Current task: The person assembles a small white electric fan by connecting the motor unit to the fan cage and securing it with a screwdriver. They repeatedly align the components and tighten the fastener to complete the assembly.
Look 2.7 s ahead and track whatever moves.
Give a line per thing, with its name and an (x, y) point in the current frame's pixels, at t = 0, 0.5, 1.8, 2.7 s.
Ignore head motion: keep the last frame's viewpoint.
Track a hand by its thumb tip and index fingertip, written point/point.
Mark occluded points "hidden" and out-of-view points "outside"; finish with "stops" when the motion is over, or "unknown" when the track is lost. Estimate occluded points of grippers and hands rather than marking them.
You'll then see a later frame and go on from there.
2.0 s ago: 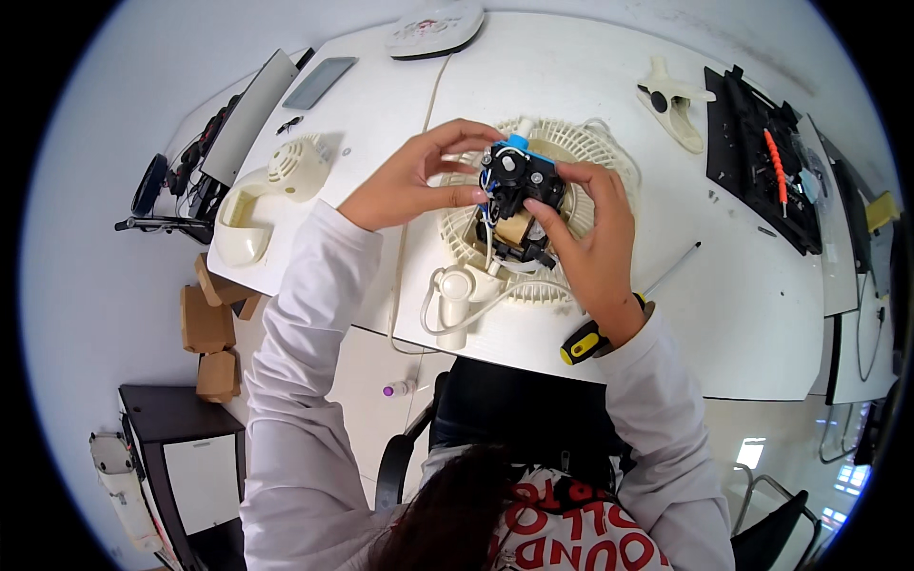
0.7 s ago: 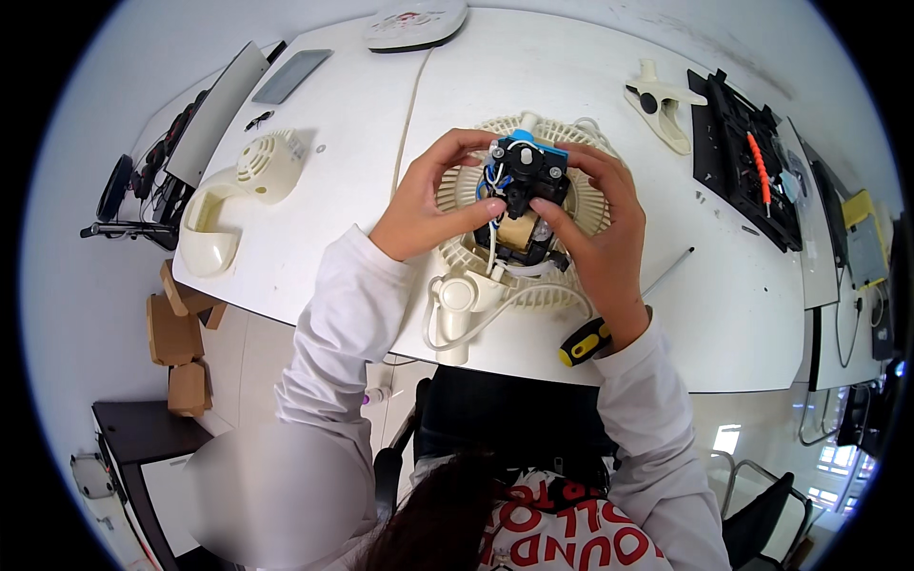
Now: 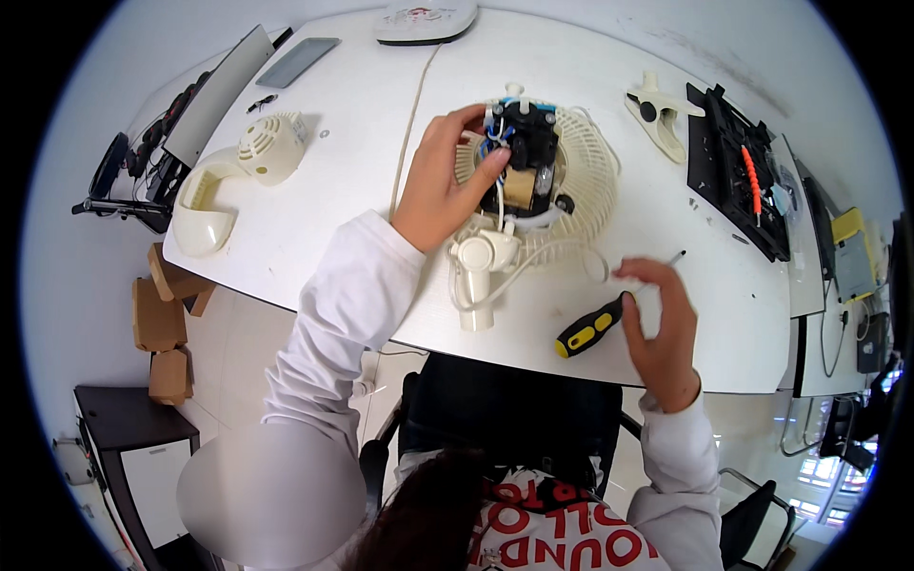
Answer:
white fan cage with black motor: (526, 174) (537, 129) (528, 140) (528, 140)
black and yellow screwdriver: (611, 313) (617, 319) hidden (753, 40)
left hand: (505, 157)/(487, 109) (522, 101)/(497, 72) (299, 415)/(285, 410) (544, 106)/(526, 33)
right hand: (629, 296)/(628, 271) (603, 339)/(572, 308) unknown

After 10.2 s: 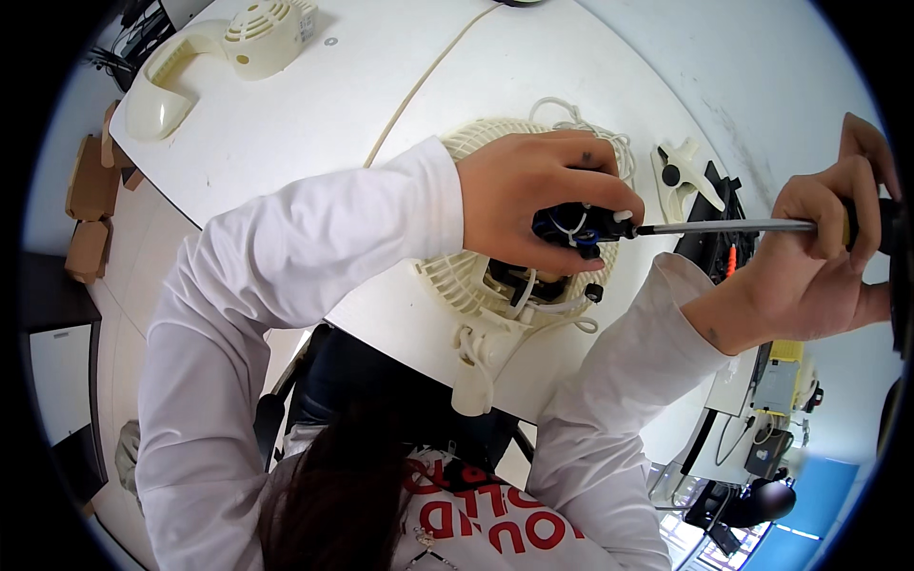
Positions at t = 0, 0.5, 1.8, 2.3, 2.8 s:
black and yellow screwdriver: (807, 226) (802, 198) (788, 180) (784, 192) (775, 217)
left hand: (577, 255)/(626, 218) (575, 254)/(629, 216) (574, 254)/(625, 206) (574, 254)/(627, 206) (570, 247)/(635, 198)

